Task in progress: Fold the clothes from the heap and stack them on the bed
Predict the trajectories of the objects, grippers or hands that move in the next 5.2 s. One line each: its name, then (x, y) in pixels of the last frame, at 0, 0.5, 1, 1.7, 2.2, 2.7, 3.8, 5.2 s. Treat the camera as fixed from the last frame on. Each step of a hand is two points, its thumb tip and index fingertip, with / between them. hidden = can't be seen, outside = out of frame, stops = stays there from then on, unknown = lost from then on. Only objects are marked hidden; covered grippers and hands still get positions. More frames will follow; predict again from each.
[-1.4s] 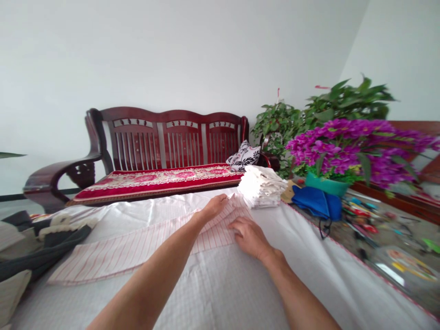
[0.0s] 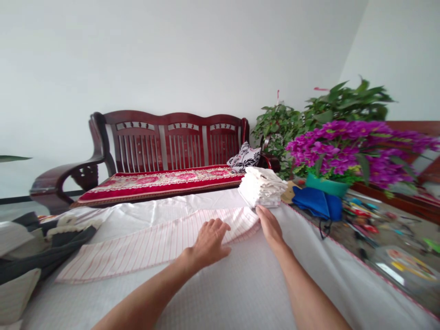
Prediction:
pink striped garment: (168, 242) (162, 242) (165, 244) (165, 244) (159, 247) (176, 238) (191, 238) (220, 224)
left hand: (227, 245)/(229, 231) (217, 228)/(221, 226) (196, 247)/(199, 229) (106, 257)/(114, 245) (87, 259)/(90, 241) (95, 244)/(82, 235) (109, 235)/(123, 223) (137, 249)/(145, 243)
right hand: (257, 211)/(255, 206) (256, 213)/(256, 207) (234, 224)/(233, 213) (237, 224)/(235, 213) (237, 223)/(234, 213) (237, 222)/(235, 217) (152, 241)/(160, 222) (239, 209)/(238, 202)

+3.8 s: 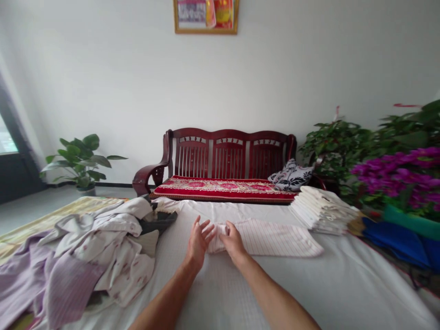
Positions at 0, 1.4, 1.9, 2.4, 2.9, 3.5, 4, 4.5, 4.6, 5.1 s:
pink striped garment: (260, 238) (271, 238) (271, 239) (270, 237) (268, 234) (237, 239) (227, 239) (229, 239) stops
left hand: (198, 220)/(200, 215) (208, 237)/(211, 235) (208, 240)/(213, 238) unknown
right hand: (219, 235)/(222, 220) (294, 226)/(293, 220) (303, 234)/(299, 225) unknown

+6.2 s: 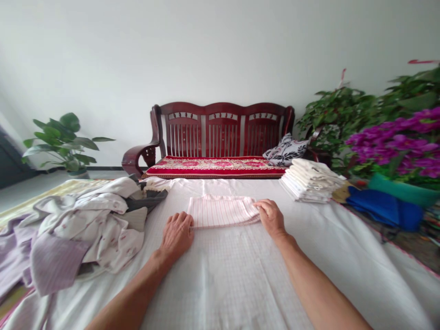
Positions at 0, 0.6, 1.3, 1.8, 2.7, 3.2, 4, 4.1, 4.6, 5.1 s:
pink striped garment: (222, 211) (226, 209) (217, 211) (214, 210) (230, 204) (240, 199) (240, 201) (240, 201) (240, 201) (241, 205)
left hand: (187, 228)/(191, 226) (208, 206)/(208, 198) (193, 209)/(189, 199) unknown
right hand: (260, 207)/(252, 207) (244, 202)/(239, 193) (238, 209)/(240, 198) (218, 210)/(217, 198) (228, 200)/(226, 199) (247, 198)/(244, 198) (245, 204)/(243, 193) (244, 205)/(243, 194) (245, 206)/(243, 195) (250, 204)/(247, 194)

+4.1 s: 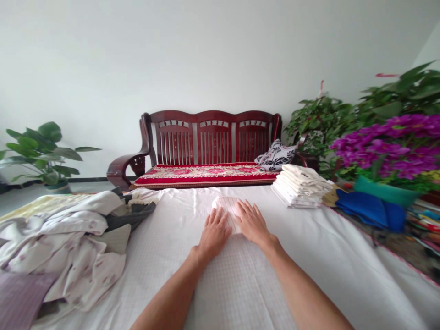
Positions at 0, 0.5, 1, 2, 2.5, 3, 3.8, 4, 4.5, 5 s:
pink striped garment: (230, 212) (230, 212) (232, 218) (231, 204) (222, 221) (226, 221) (233, 221) (235, 220) (243, 207) (224, 210)
left hand: (229, 227)/(227, 213) (231, 213)/(227, 203) (216, 217)/(209, 205) (227, 199)/(227, 197) (202, 219)/(199, 211) (218, 214)/(203, 208) (220, 221)/(206, 204) (224, 213)/(209, 206) (220, 204)/(214, 197) (210, 200)/(216, 205)
right hand: (237, 215)/(235, 203) (237, 217)/(235, 204) (243, 214)/(239, 203) (229, 201)/(223, 193) (237, 211)/(236, 206) (243, 213)/(246, 204) (244, 215)/(242, 211) (244, 214)/(245, 215) (246, 197)/(247, 201) (234, 199)/(233, 196)

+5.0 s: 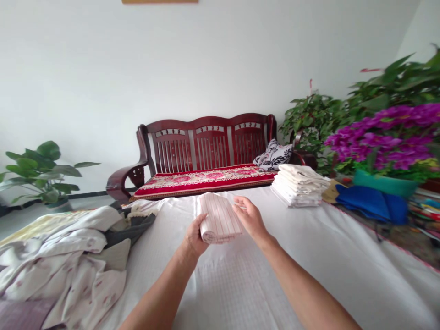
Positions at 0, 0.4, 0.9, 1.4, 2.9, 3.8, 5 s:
pink striped garment: (219, 218) (220, 216) (220, 222) (222, 224) (252, 191) (252, 191) (249, 193)
left hand: (208, 207)/(215, 211) (209, 220)/(212, 214) (212, 242)/(216, 228) (208, 231)/(210, 227) (244, 202)/(246, 196) (243, 206)/(253, 202) (232, 212)/(228, 203)
right hand: (232, 204)/(232, 201) (234, 209)/(232, 205) (234, 219)/(237, 212) (236, 220)/(242, 219) (265, 191)/(264, 190) (267, 191)/(267, 190) (258, 194)/(261, 186)

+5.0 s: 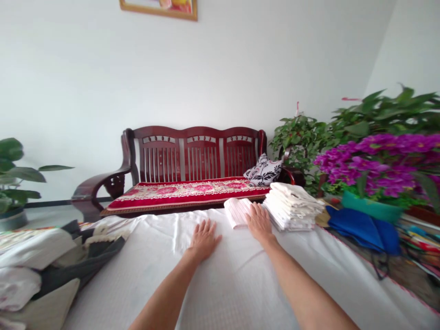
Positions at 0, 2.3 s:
left hand: (219, 235)/(215, 223) (152, 311)/(162, 285)

